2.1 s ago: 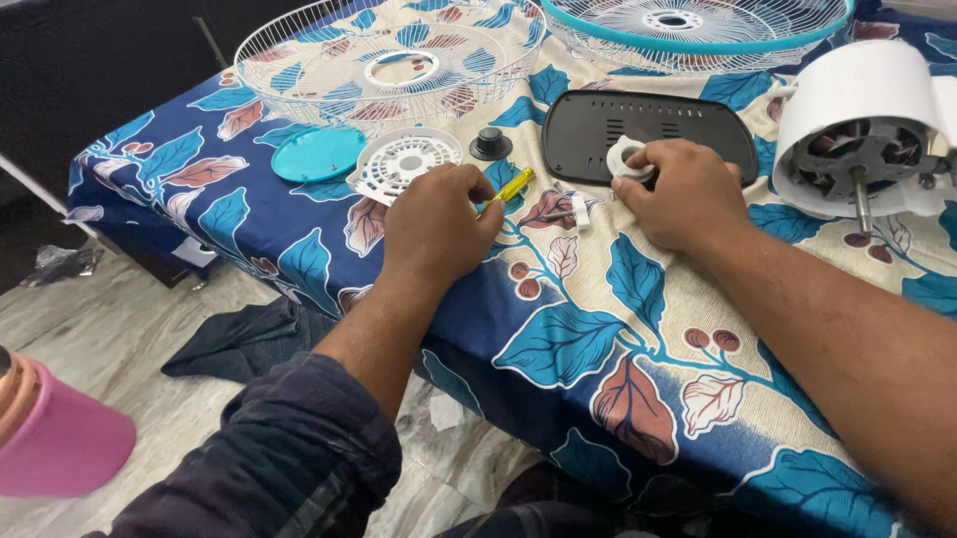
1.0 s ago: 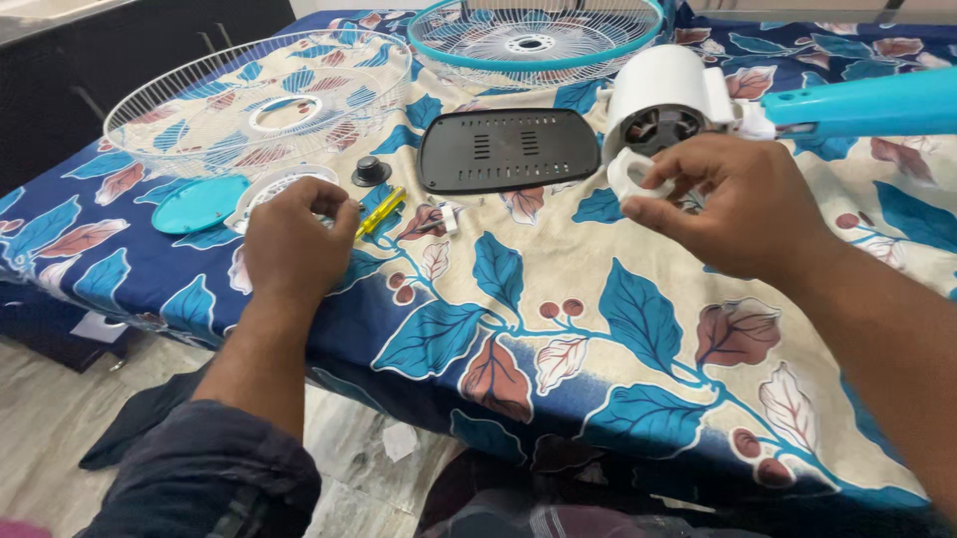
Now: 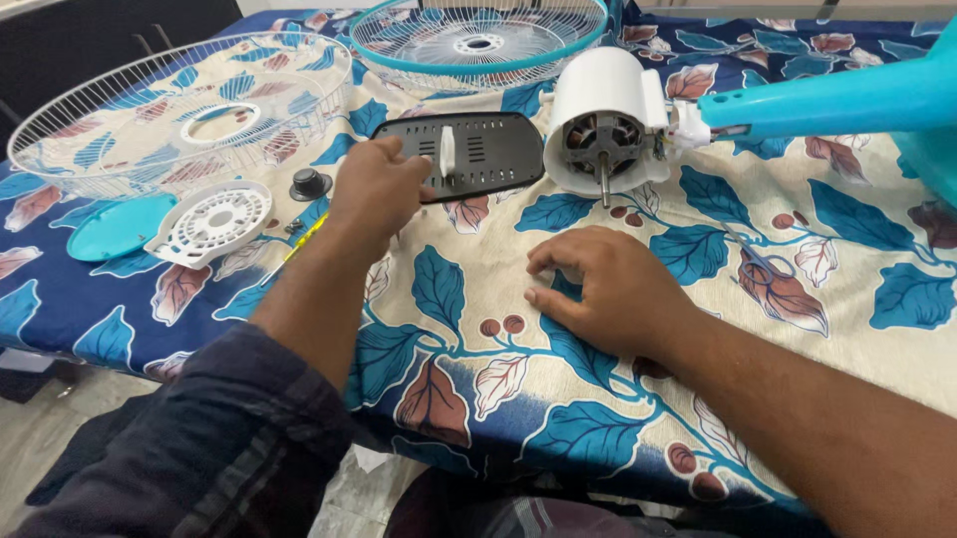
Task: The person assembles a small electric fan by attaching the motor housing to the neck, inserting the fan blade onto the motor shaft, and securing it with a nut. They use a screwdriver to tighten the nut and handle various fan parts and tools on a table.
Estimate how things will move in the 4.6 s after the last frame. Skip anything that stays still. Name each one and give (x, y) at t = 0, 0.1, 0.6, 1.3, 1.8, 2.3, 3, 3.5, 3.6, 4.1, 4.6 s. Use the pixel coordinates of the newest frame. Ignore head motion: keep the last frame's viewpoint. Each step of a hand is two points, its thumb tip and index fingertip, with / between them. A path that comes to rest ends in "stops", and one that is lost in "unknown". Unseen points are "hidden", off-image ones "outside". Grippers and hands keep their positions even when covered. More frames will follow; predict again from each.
white plastic ring nut: (447, 151) (483, 157) stops
white perforated round motor cover: (218, 220) (218, 220) (218, 208) (557, 184) (552, 161) (561, 168) (584, 180) (646, 162) (645, 162) (627, 147) (622, 199)
left hand: (427, 160)/(407, 145) (400, 167)/(383, 146) (242, 241)/(238, 232) (494, 123)/(504, 130) (497, 143)/(519, 142) (501, 145)/(522, 146) (528, 145)/(536, 148) (583, 176)/(573, 157) (592, 196)/(584, 163) (591, 180)/(578, 164) (586, 195)/(573, 158)
right hand: (533, 299)/(538, 274) (535, 296)/(540, 273) (534, 293)/(542, 274) (703, 130)/(694, 126) (672, 167)/(674, 144) (641, 195)/(651, 166) (678, 173)/(663, 158) (676, 170)/(677, 149) (681, 169)/(680, 149) (690, 183)/(653, 166) (665, 210)/(659, 169)

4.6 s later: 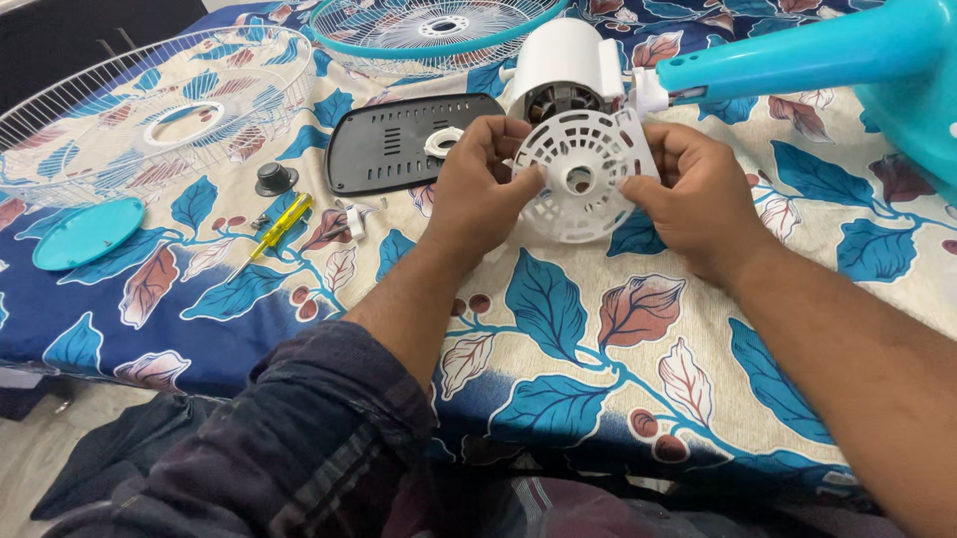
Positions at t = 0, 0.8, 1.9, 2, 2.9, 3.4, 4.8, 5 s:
white perforated round motor cover: (579, 176) (600, 166) (574, 137) (571, 136) (559, 132) (562, 135) (617, 76) (619, 79)
teal fan body with white motor housing: (733, 70) (733, 70) (733, 70) (733, 70) (733, 70) (746, 64) (755, 46) (754, 51)
left hand: (542, 175)/(527, 138) (485, 113)/(521, 135) (546, 132)/(558, 128) (542, 129)/(553, 123) (534, 136)/(495, 111) (525, 144)/(496, 112) (580, 104)/(542, 65) (585, 119)/(560, 80)
right hand: (621, 184)/(614, 143) (650, 167)/(641, 143) (591, 163)/(591, 137) (601, 150)/(574, 132) (593, 139)/(570, 125) (598, 140)/(656, 73) (662, 87)/(659, 78) (667, 85)/(672, 71)

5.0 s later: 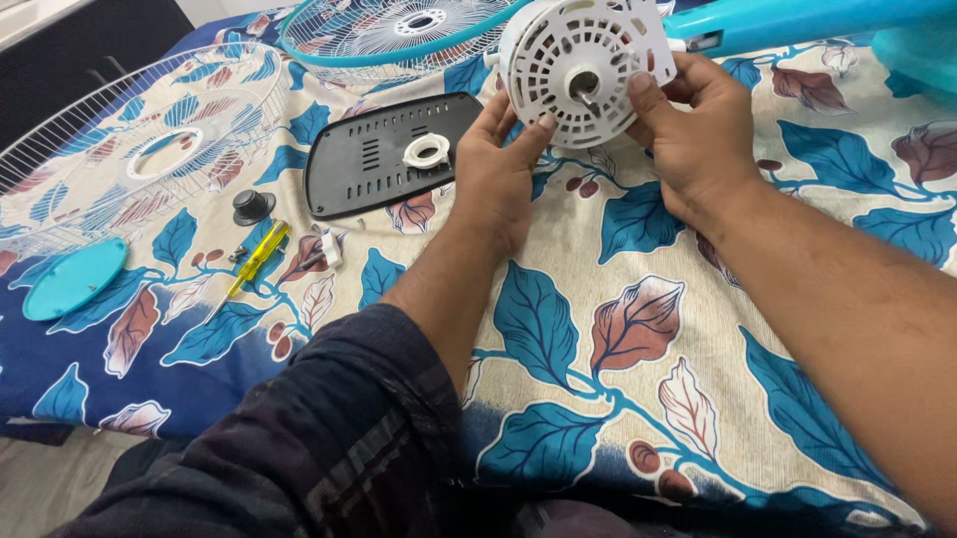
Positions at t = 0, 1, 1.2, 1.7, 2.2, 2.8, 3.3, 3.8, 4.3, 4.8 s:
white perforated round motor cover: (585, 75) (594, 79) (594, 79) (592, 82) (583, 99) (584, 109) (582, 108) (584, 99) (603, 86) (603, 84)
teal fan body with white motor housing: (736, 24) (742, 23) (745, 23) (746, 28) (751, 44) (784, 54) (817, 63) (853, 72) (892, 81) (894, 80)
left hand: (551, 122)/(524, 81) (544, 101)/(517, 77) (545, 101)/(521, 77) (542, 99)/(522, 89) (539, 113)/(499, 56) (540, 111)/(521, 59) (535, 107)/(524, 71) (528, 88)/(522, 70) (557, 80)/(529, 63) (560, 84)/(529, 59)
right hand: (635, 77)/(642, 59) (640, 88)/(663, 101) (644, 86)/(661, 100) (648, 80)/(669, 81) (639, 96)/(651, 36) (635, 87)/(656, 87) (632, 71)/(685, 68) (659, 54)/(632, 66) (682, 39)/(657, 51) (674, 31)/(632, 43)

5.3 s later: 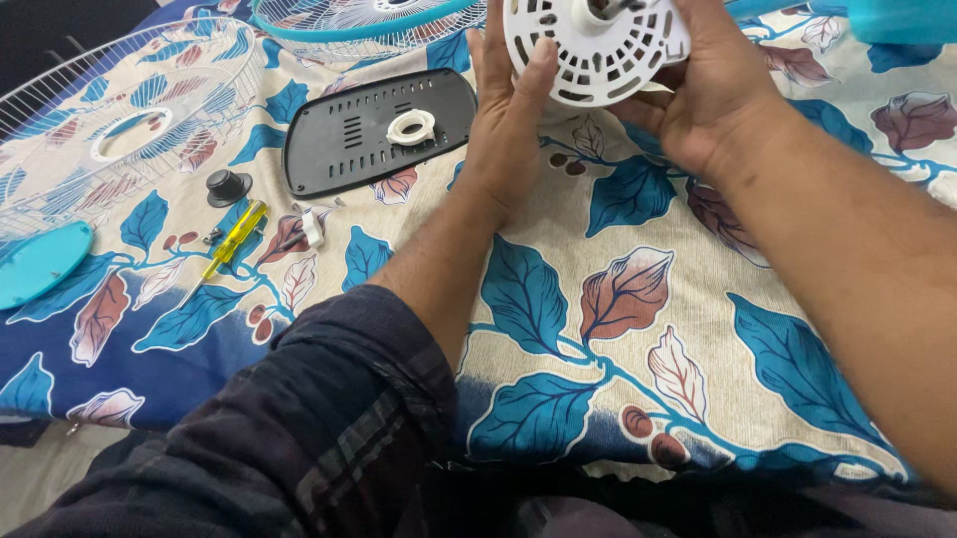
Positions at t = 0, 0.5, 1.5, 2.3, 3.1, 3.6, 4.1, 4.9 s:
white perforated round motor cover: (592, 30) (596, 35) (581, 49) (591, 81) (590, 55) (583, 51) (572, 36) outside
teal fan body with white motor housing: (905, 18) (907, 21) (757, 9) (755, 14) (770, 16) (772, 12) outside outside
left hand: (543, 67)/outside (541, 70)/(505, 1) (507, 40)/(506, 21) (504, 42)/(514, 37) (512, 61)/(517, 15) (483, 59)/(531, 56) (492, 46)/(528, 57) outside
right hand: outside/(631, 14) outside/(630, 18) (654, 33)/(623, 40) (659, 2)/(594, 14) outside/(621, 13) outside/(632, 5) unknown

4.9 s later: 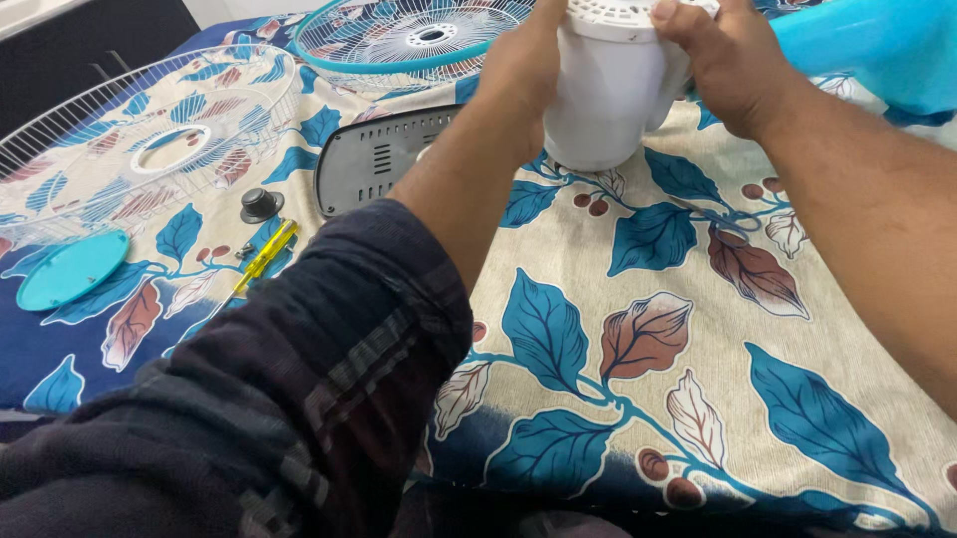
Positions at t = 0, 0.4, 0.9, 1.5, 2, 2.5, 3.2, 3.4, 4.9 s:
white perforated round motor cover: (621, 15) (605, 32) (619, 48) (624, 53) (642, 67) (648, 75) (646, 82) (643, 93) (594, 148)
teal fan body with white motor housing: (800, 37) (805, 51) (820, 46) (847, 39) (896, 53) (617, 152) (843, 57) (827, 59) (793, 75)
left hand: outside/(553, 35) (552, 7)/(556, 45) (544, 45)/(549, 26) (544, 57)/(561, 78) (554, 34)/(578, 79) (557, 34)/(580, 80) (558, 56)/(553, 72) (557, 71)/(566, 103) (532, 112)/(506, 95)
right hand: (664, 21)/(655, 10) (650, 37)/(639, 37) (670, 35)/(650, 19) (680, 38)/(665, 25) (696, 2)/(682, 25) unknown

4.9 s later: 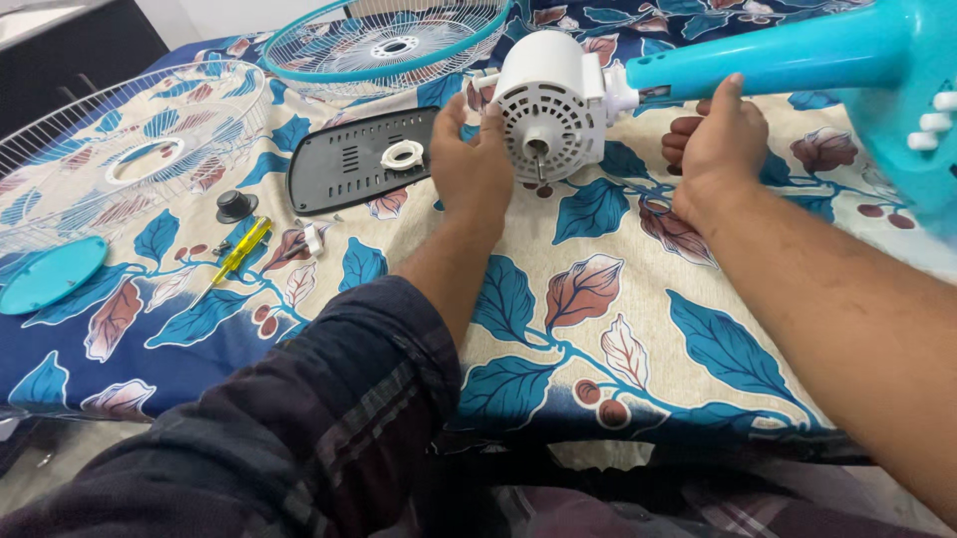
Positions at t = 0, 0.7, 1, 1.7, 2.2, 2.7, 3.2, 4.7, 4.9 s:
white plastic ring nut: (402, 155) (402, 155) (402, 155) (402, 155) (402, 155) (402, 155) (402, 155) (399, 185) (413, 197)
white perforated round motor cover: (544, 133) (525, 139) stops
teal fan body with white motor housing: (710, 69) (679, 75) stops
small blue-handled scissors: (654, 201) (654, 201) (654, 201) (654, 201) (659, 199) (484, 268) (227, 230) (186, 260) (189, 256)
left hand: (491, 105)/(468, 92) outside/(483, 7) (438, 117)/(436, 124) (439, 283)/(407, 230) (438, 287)/(408, 235) (433, 298)/(436, 253) (198, 248)/(232, 253) (177, 266)/(160, 266) (156, 258)/(135, 255)
right hand: (747, 76)/(709, 106) (570, 106)/(413, 197) (556, 140)/(522, 197) (656, 213)/(679, 199) (641, 228)/(692, 231) (492, 287)/(509, 269) (354, 265)/(353, 206) (371, 206)/(363, 172) (411, 217)/(387, 197)

